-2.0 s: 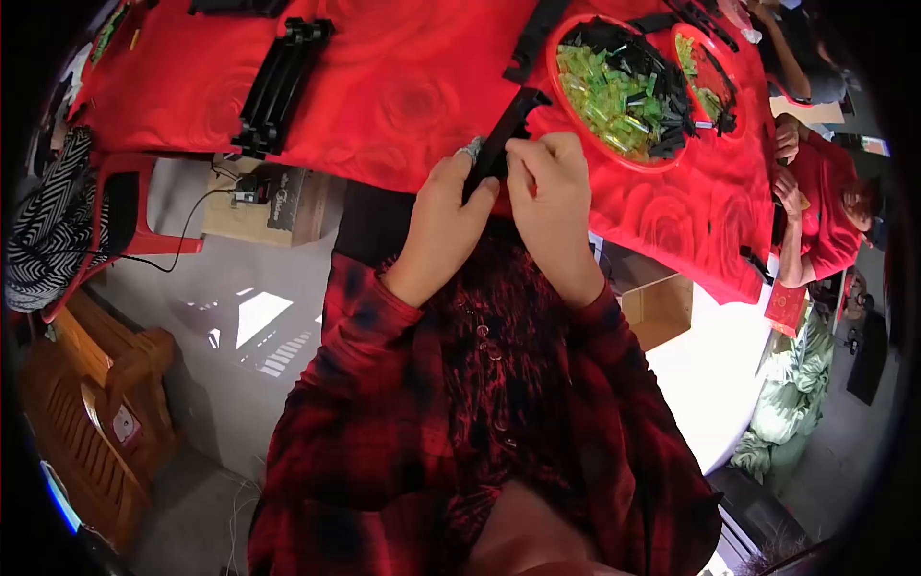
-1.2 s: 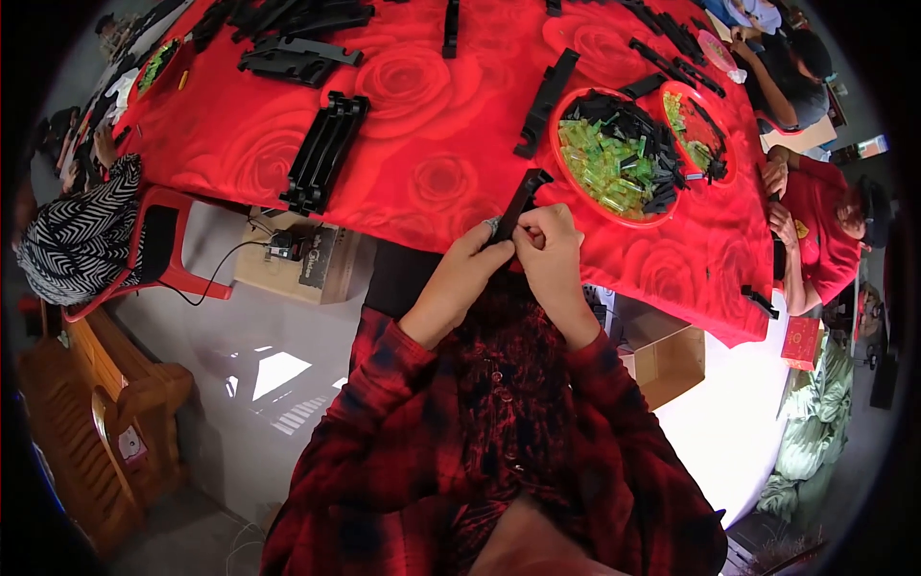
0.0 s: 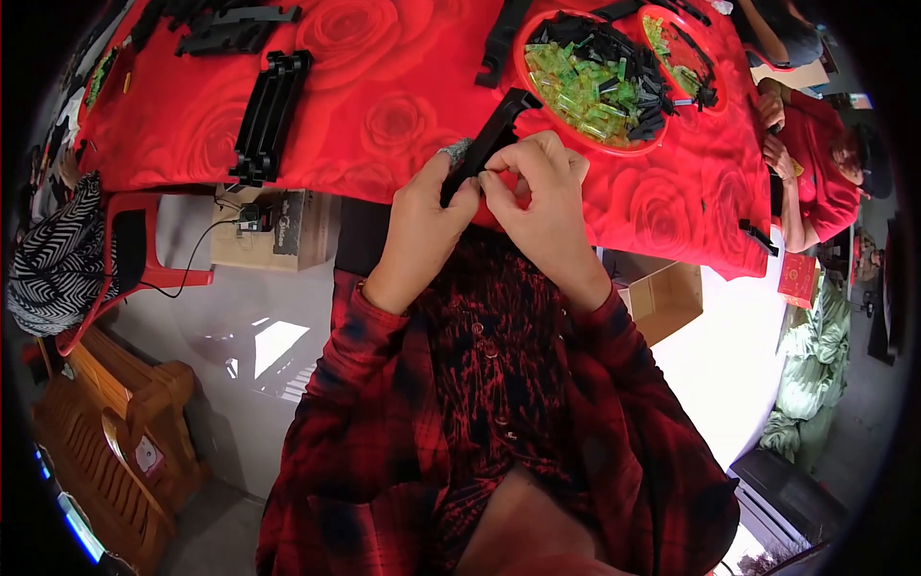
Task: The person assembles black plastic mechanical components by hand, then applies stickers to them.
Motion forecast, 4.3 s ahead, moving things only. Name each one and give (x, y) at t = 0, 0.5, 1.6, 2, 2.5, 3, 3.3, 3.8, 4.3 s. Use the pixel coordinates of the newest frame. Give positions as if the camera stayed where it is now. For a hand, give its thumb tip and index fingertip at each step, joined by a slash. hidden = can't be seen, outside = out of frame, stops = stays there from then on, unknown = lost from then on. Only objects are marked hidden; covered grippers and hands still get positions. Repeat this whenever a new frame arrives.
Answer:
long black plastic bracket: (484, 145) (494, 154) (506, 166) (510, 169) (510, 169) (496, 154) (478, 151) (459, 147) (464, 139)
left hand: (469, 184)/(461, 165) (482, 186)/(465, 183) (493, 188)/(474, 191) (493, 185)/(480, 197) (497, 184)/(488, 197) (487, 174)/(478, 192) (471, 161)/(471, 175) (449, 158)/(458, 165) (451, 157)/(446, 167)
right hand: (489, 180)/(501, 169) (492, 176)/(503, 168) (510, 199)/(511, 186) (544, 168)/(546, 157) (548, 171)/(557, 143) (536, 176)/(544, 146) (532, 172)/(541, 145) (551, 171)/(554, 153) (584, 126)/(589, 112)

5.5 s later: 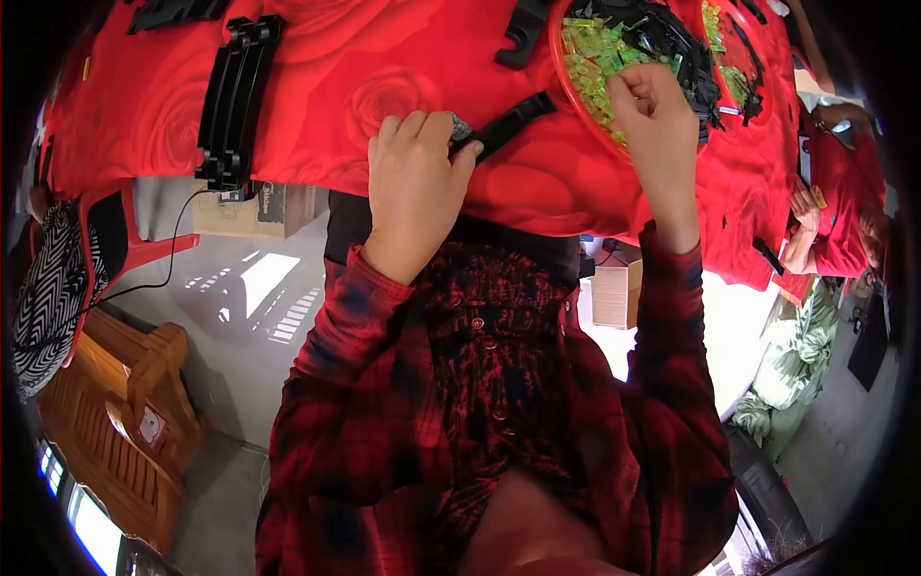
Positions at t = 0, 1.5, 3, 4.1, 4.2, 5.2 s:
long black plastic bracket: (482, 141) (477, 148) (462, 160) (453, 163) (452, 163) (439, 173)
left hand: (471, 143)/(446, 142) (461, 151)/(443, 140) (436, 197)/(417, 162) (437, 196)/(419, 169) (436, 195)/(417, 168) (440, 194)/(423, 164)
right hand: (613, 84)/(619, 86) (510, 145)/(497, 140) (499, 136)/(501, 131) (502, 130)/(497, 125) (502, 131)/(498, 126) (472, 166)/(455, 157)

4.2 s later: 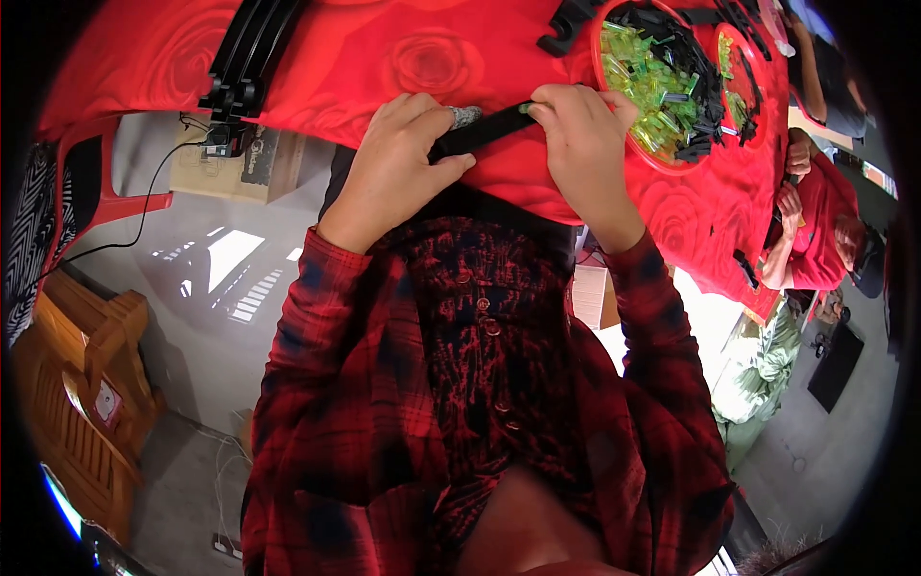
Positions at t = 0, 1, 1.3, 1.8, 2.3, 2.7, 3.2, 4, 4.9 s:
long black plastic bracket: (484, 131) (469, 138) (487, 128) (508, 117) (572, 169) (543, 181) (533, 171) (542, 181) (539, 166)
small green translucent insert: (525, 108) (525, 112) (525, 113) (671, 121) hidden hidden hidden hidden hidden
left hand: (461, 160)/(445, 131) (465, 160)/(452, 127) (464, 157)/(457, 123) (481, 152)/(465, 115) (536, 177)/(556, 156) (516, 149)/(554, 180) (516, 158)/(559, 164) (523, 149)/(570, 172) (512, 135)/(550, 149)
right hand: (537, 109)/(537, 102) (505, 136)/(492, 124) (550, 118)/(551, 108) (669, 99)/(674, 91) (660, 109)/(651, 92) (619, 124)/(630, 85) (610, 178)/(663, 131) (635, 179)/(624, 155) (541, 204)/(587, 146)

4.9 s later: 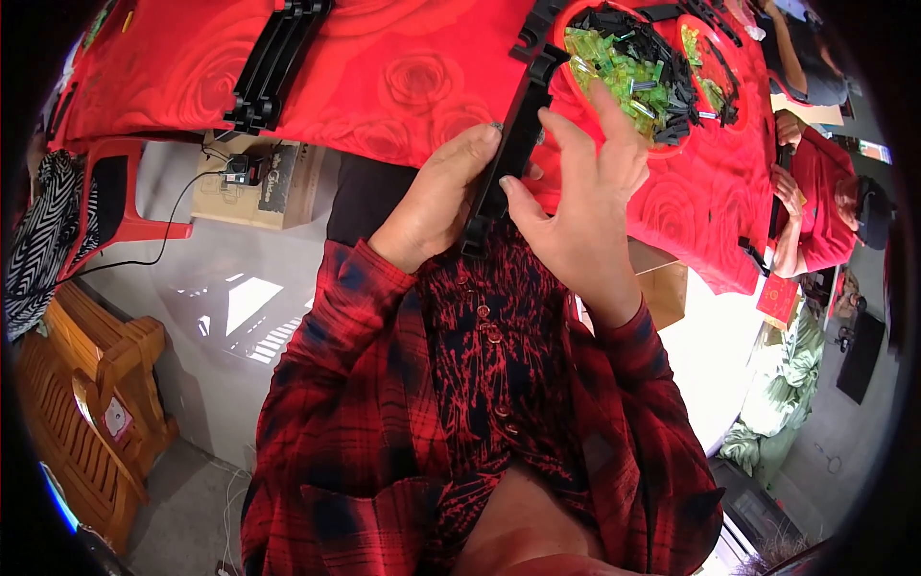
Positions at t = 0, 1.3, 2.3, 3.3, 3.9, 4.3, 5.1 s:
long black plastic bracket: (514, 150) (503, 130) (469, 49) (332, 60) (310, 74) (315, 71) (337, 53)
left hand: (488, 128)/(525, 138) (480, 125)/(491, 122) (431, 70)/(445, 79) (329, 132)/(299, 125) (319, 135)/(289, 139) (316, 140)/(281, 146) (312, 99)/(310, 99)
right hand: (520, 183)/(547, 118) (498, 164)/(511, 118) (459, 87)/(486, 39) (338, 78)/(360, 49) (328, 71)/(333, 46) (353, 56)/(345, 40) (349, 84)/(360, 42)

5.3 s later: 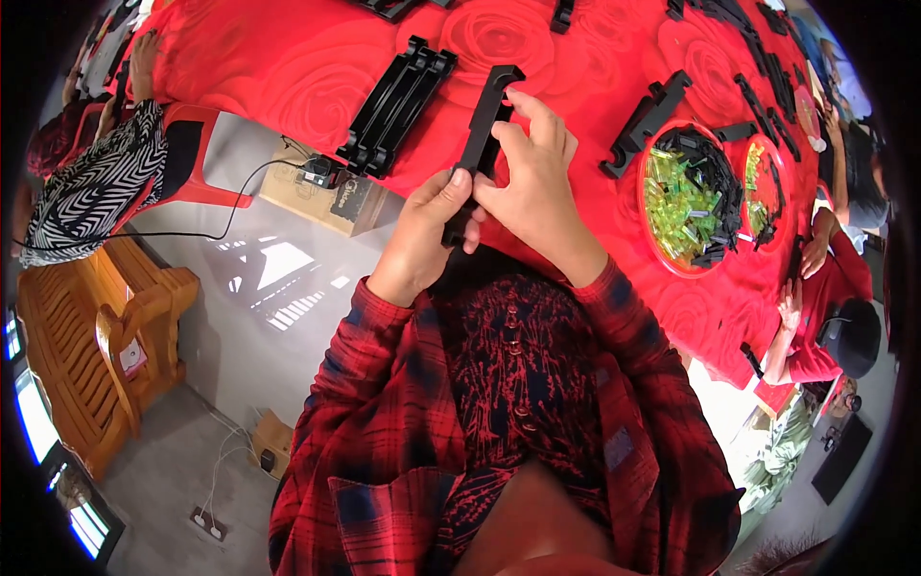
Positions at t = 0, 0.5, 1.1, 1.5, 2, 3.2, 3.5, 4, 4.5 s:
long black plastic bracket: (479, 148) (483, 152) (447, 133) (434, 121) (428, 115) (418, 117) (429, 119) stops
long black plastic bracket: (645, 124) (645, 124) (645, 124) (645, 124) (645, 124) (645, 124) (645, 124) (645, 124) (648, 98)
left hand: (458, 167)/(482, 184) (453, 167)/(472, 178) (406, 187)/(400, 198) (356, 168)/(342, 169) (370, 147)/(358, 126) (363, 100)/(365, 74) (359, 99)/(360, 70) (628, 127)/(623, 84) (633, 114)/(625, 80)
right hand: (478, 175)/(493, 135) (482, 178)/(501, 139) (448, 143)/(463, 121) (436, 137)/(462, 94) (437, 135)/(453, 102) (423, 129)/(442, 109) (439, 140)/(448, 130) (564, 235)/(557, 223) (592, 273)/(586, 257)

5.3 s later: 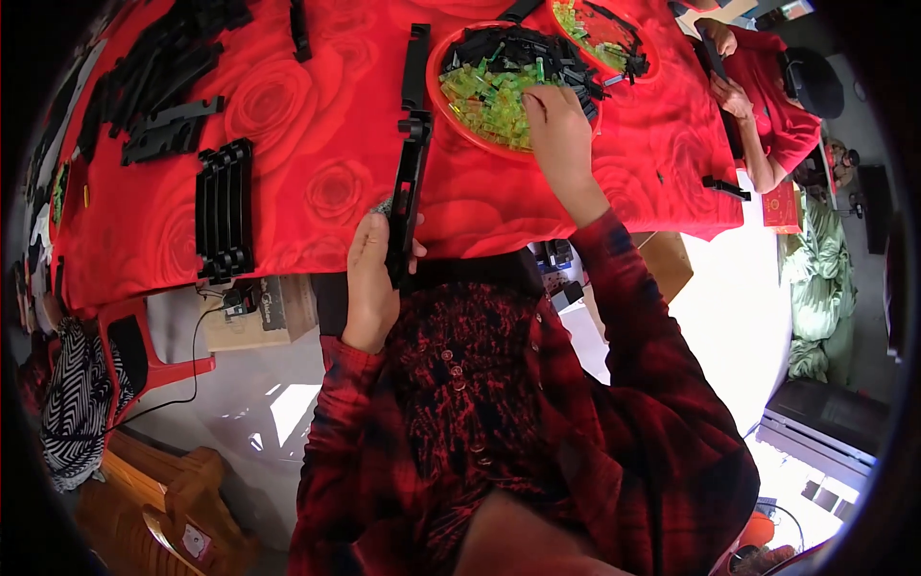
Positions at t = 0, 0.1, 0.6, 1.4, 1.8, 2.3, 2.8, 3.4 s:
small yellow-green translucent insert: hidden hidden hidden (452, 169) (416, 189) (415, 202) (415, 207) (415, 190)
left hand: (369, 214)/(402, 203) (377, 216)/(408, 207) (386, 214)/(417, 210) (385, 216)/(416, 201) (396, 218)/(422, 202) (400, 219)/(427, 204) (405, 221)/(423, 205) (406, 224)/(409, 190)
right hand: (524, 103)/(527, 101) (518, 99)/(527, 99) (505, 96)/(512, 90) (464, 150)/(458, 140) (420, 175)/(422, 167) (420, 183)/(422, 178) (418, 193)/(420, 175) (414, 203)/(424, 177)

